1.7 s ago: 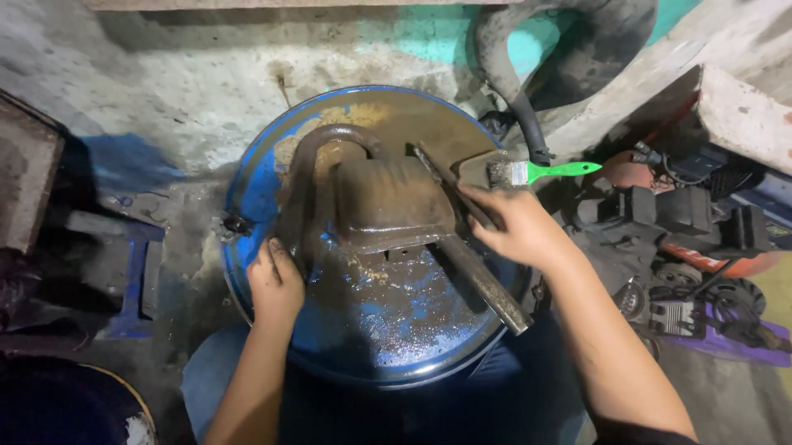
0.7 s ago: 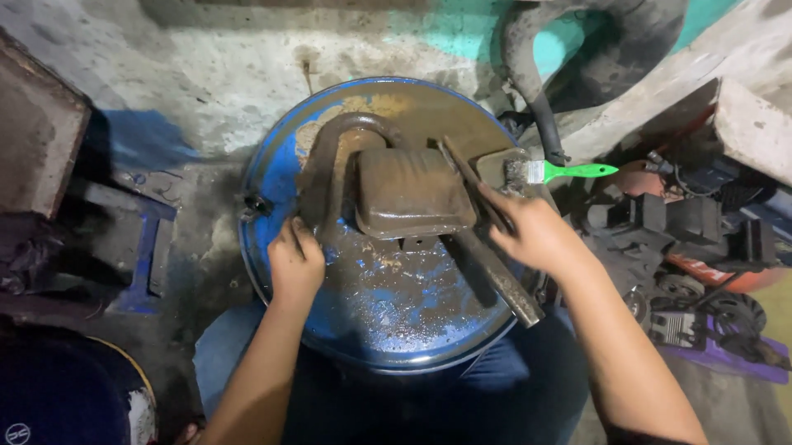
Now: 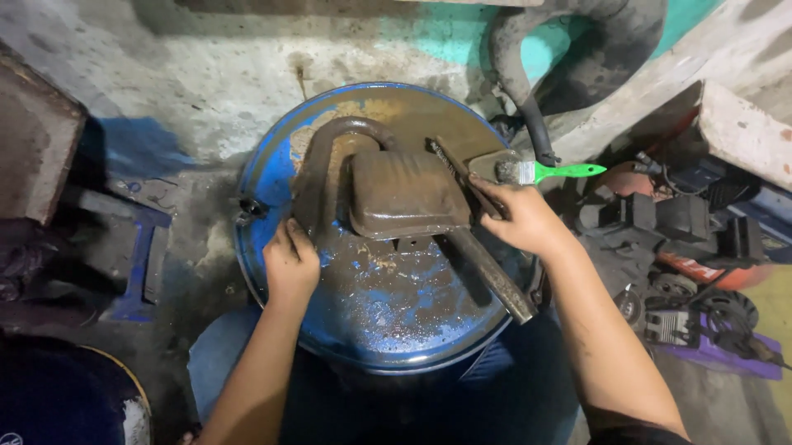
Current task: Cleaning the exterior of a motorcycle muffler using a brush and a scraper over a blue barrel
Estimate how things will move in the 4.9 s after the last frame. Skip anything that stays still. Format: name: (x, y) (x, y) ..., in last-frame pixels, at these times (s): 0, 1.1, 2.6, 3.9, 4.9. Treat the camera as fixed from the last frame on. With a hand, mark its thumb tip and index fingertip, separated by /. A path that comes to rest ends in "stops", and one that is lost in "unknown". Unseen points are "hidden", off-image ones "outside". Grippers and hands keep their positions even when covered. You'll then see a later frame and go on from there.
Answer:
wooden-handled wire brush: (467, 179) (439, 205) (525, 210) (517, 214) (489, 199)
left hand: (289, 224)/(300, 234) (420, 257)/(438, 210) (527, 249)/(537, 242) (308, 262)/(310, 240) (285, 252)/(269, 227)
right hand: (481, 216)/(471, 181) (440, 280)/(444, 213) (528, 222)/(518, 216) (534, 235)/(528, 212) (513, 205)/(497, 194)

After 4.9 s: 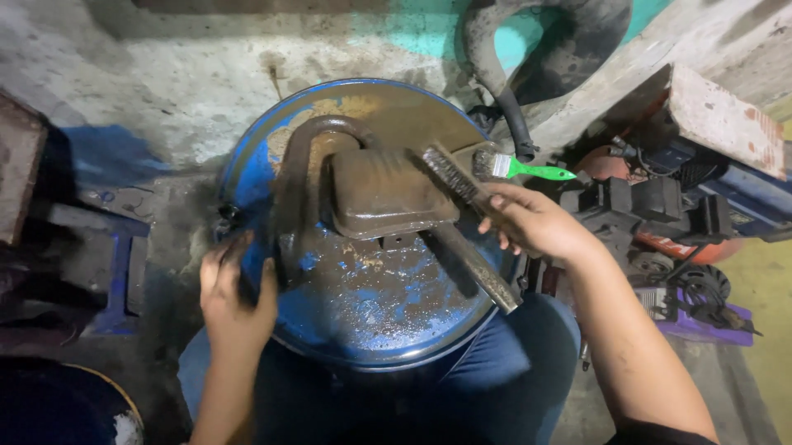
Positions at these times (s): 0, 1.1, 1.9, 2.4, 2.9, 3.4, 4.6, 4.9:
rusty motorcycle muffler with curved pipe: (386, 193) (360, 193) (351, 196) (350, 196) (350, 196) (355, 191) (361, 195) (362, 199)
wooden-handled wire brush: (470, 193) (380, 161) (376, 176) (371, 176) (372, 170) (401, 159) (401, 171) (379, 193)
left hand: (268, 259)/(250, 235) (310, 237)/(278, 214) stops
right hand: (493, 198)/(478, 187) (388, 171)/(390, 156) (384, 203)/(389, 188) (380, 197)/(383, 178) (379, 189)/(378, 168) (406, 171)/(411, 159) (408, 181)/(404, 164) (387, 218)/(384, 190)

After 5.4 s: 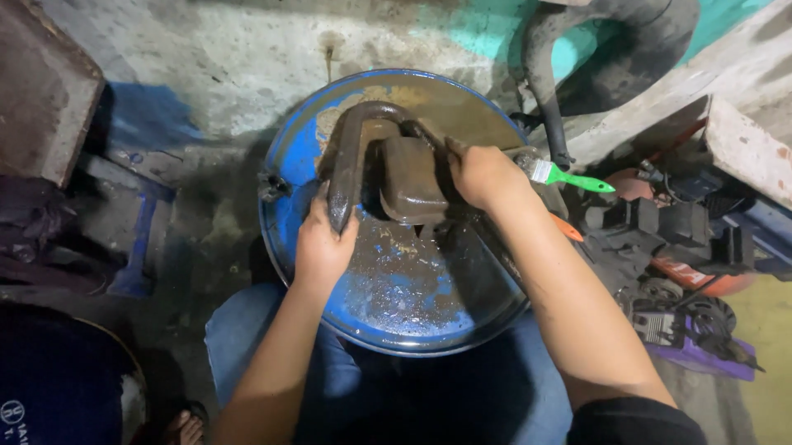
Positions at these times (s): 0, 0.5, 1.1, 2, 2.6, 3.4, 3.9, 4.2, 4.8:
wooden-handled wire brush: (445, 155) (465, 164) (485, 174) (454, 136) (449, 113) (490, 201) (456, 164) (478, 210) (463, 198)
left hand: (354, 213)/(329, 188) (352, 212)/(329, 185) (356, 208)/(336, 202) (354, 213)/(331, 189) (355, 215)/(331, 191) (354, 216)/(330, 191) (354, 211)/(331, 188) (353, 209)/(332, 200) (350, 208)/(330, 204)
right hand: (450, 156)/(449, 147) (465, 170)/(471, 172) (483, 182)/(489, 188) (463, 140)/(461, 137) (463, 116)/(443, 111) (506, 225)/(497, 207) (462, 169)/(460, 158) (489, 235)/(485, 215) (475, 220)/(467, 199)

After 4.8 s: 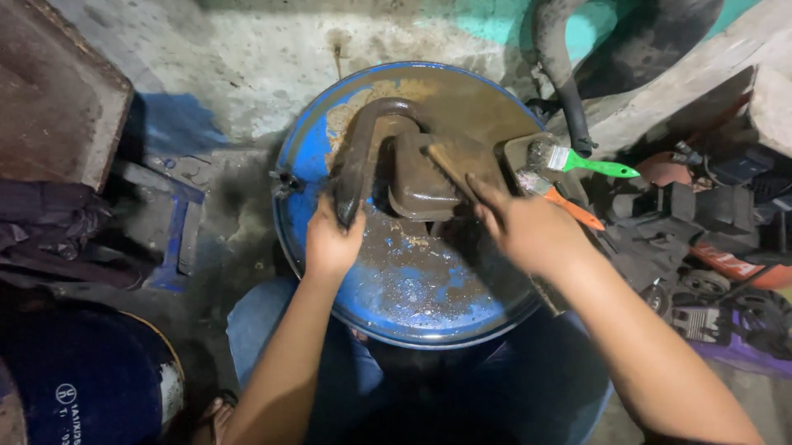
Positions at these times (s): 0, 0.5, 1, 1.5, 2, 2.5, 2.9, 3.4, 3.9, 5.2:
wooden-handled wire brush: (469, 188) (440, 185) (429, 215) (422, 224) (425, 226) (447, 221) (445, 234) (440, 220) (421, 217) (421, 222)
left hand: (360, 202)/(341, 199) (363, 207)/(344, 201) (365, 205)/(342, 185) (366, 206)/(343, 185) (366, 206)/(343, 184) (368, 207)/(343, 184) (368, 207)/(343, 185) (367, 208)/(343, 185) (368, 207)/(344, 185) (377, 211)/(343, 184)
right hand: (481, 210)/(475, 190) (450, 213)/(444, 185) (458, 241)/(435, 220) (450, 252)/(424, 228) (455, 253)/(424, 229) (478, 250)/(451, 224) (471, 265)/(450, 241) (469, 253)/(443, 226) (446, 248)/(422, 222) (445, 256)/(423, 227)

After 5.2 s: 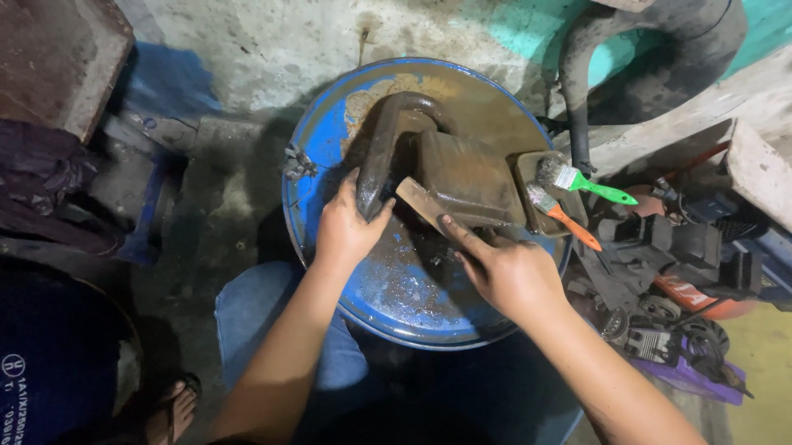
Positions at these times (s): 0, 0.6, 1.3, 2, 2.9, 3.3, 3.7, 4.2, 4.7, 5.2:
wooden-handled wire brush: (443, 221) (488, 204) (490, 188) (489, 196) (490, 184) (498, 185) (509, 197) (512, 203) (507, 203) (512, 197)
left hand: (392, 204)/(360, 172) (331, 198)/(341, 180) (344, 217)/(345, 204) (354, 214)/(345, 200) (352, 224)/(342, 205) (328, 193)/(344, 199) (296, 174)/(339, 184) (279, 168)/(339, 170) (373, 170)/(364, 162) (436, 162)/(411, 143)
right hand: (463, 258)/(445, 226) (503, 254)/(493, 218) (500, 218)/(490, 192) (497, 227)/(487, 196) (498, 210)/(490, 186) (513, 208)/(502, 175) (529, 218)/(515, 188) (530, 219)/(517, 197) stops

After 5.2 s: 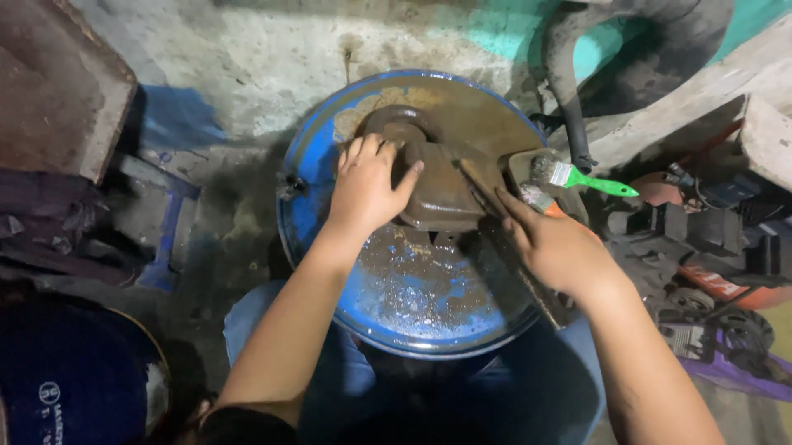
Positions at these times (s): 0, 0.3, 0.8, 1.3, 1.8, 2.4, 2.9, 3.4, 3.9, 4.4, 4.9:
rusty motorcycle muffler with curved pipe: (442, 185) (440, 185) (443, 184) (445, 183) (442, 183) (442, 184) (442, 184) (440, 183) (446, 183) (458, 184) (457, 183)
wooden-handled wire brush: (494, 200) (486, 173) (497, 185) (504, 193) (480, 175) (433, 165) (454, 149) (446, 172) (495, 217) (557, 222) (582, 217)
left hand: (419, 171)/(395, 155) (423, 187)/(405, 155) (421, 189)/(410, 164) (419, 188)/(410, 165) (420, 183)/(408, 164) (398, 169)/(392, 138) (395, 170)/(399, 150) (396, 173)/(397, 148) (400, 175)/(397, 150) (402, 176)/(398, 152) (395, 175)/(390, 158)
right hand: (511, 224)/(499, 198) (498, 181)/(492, 168) (512, 201)/(501, 179) (516, 213)/(507, 189) (492, 185)/(485, 170) (443, 184)/(434, 167) (463, 164)/(472, 163) (451, 183)/(449, 176) (513, 242)/(506, 218) (566, 241)/(561, 221) (585, 241)/(600, 227)

